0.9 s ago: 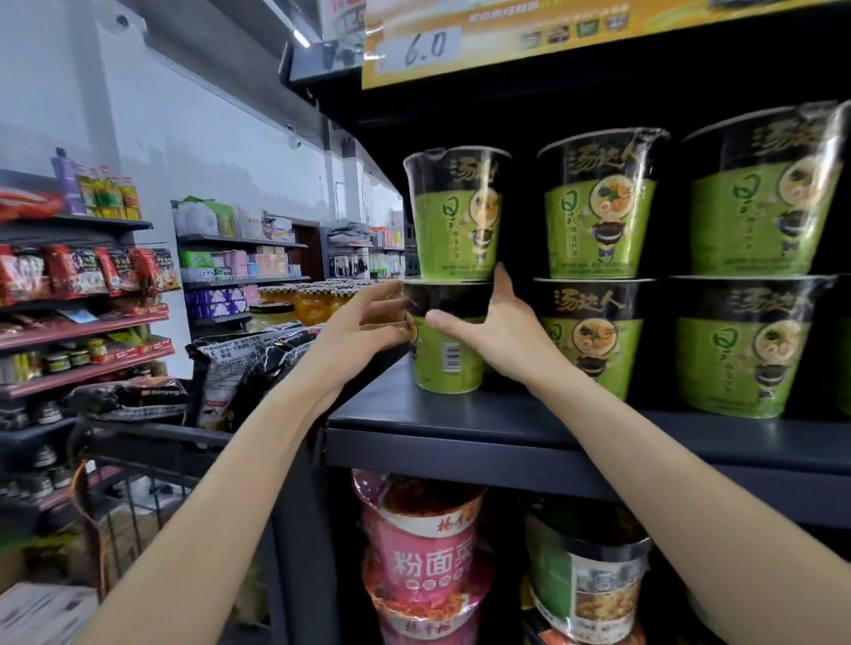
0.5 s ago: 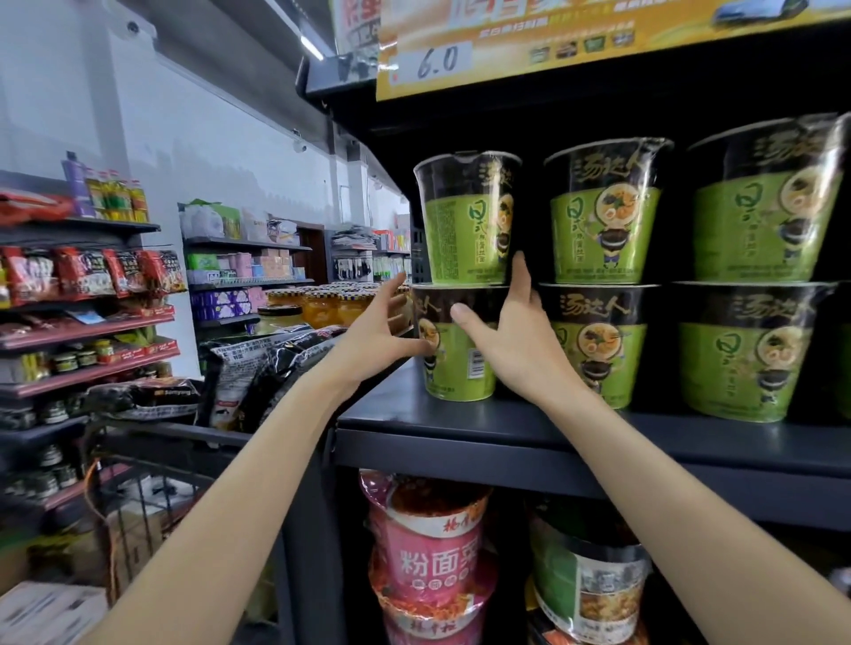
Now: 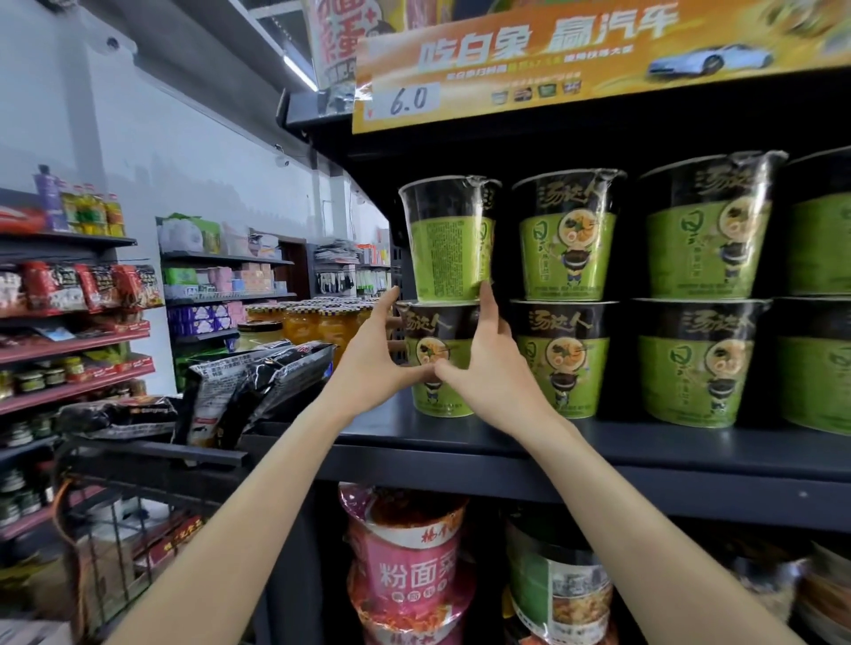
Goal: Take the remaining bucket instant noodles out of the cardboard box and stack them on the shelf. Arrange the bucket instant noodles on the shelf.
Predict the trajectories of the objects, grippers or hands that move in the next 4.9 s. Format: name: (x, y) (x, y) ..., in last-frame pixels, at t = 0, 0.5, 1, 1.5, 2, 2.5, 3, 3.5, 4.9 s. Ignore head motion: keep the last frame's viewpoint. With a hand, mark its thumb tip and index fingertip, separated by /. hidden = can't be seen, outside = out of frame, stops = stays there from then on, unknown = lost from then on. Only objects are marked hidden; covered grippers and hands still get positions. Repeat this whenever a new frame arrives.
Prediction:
green and black noodle cup: (443, 360) (443, 359) (446, 355) (449, 354) (447, 355) (447, 355) (504, 372) hidden hidden
green and black noodle cup: (449, 241) (453, 237) (445, 242) (449, 243) (445, 242) (446, 242) (496, 244) hidden hidden
left hand: (441, 366)/(401, 283) (494, 254)/(401, 226) (461, 262)/(437, 254) (460, 272)/(422, 254) (459, 273)/(418, 254) (460, 271)/(420, 250) (490, 357)/(495, 339) unknown
right hand: (432, 354)/(490, 272) (425, 360)/(489, 277) (431, 362)/(490, 278) (437, 353)/(494, 275) (434, 355)/(491, 274) (434, 353)/(496, 270) (648, 383)/(641, 353) unknown

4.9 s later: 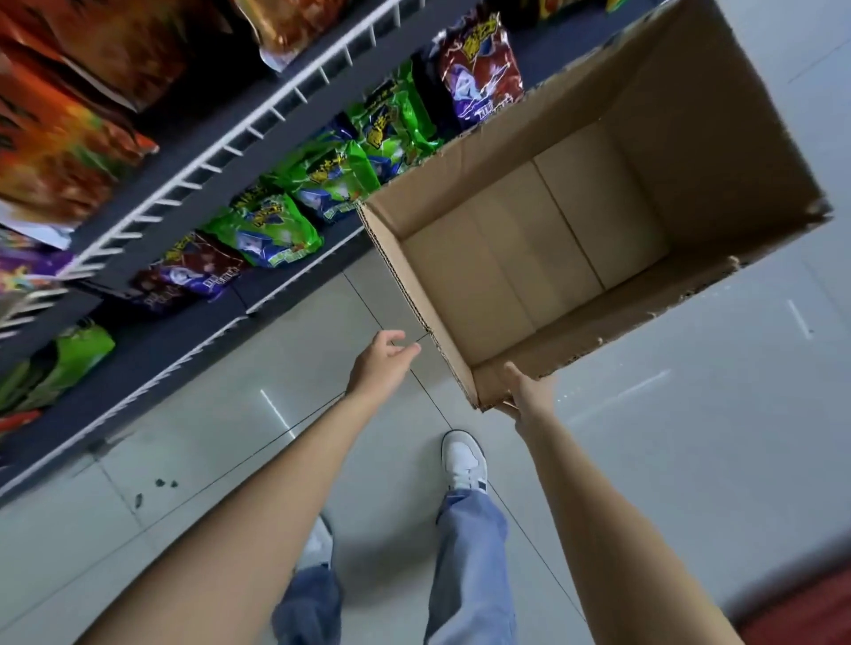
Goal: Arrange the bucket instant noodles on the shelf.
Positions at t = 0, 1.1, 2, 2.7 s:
open brown cardboard box: (565, 219) outside outside outside
left hand: (415, 344)/(405, 338) outside outside outside
right hand: (501, 370)/(520, 363) outside outside outside

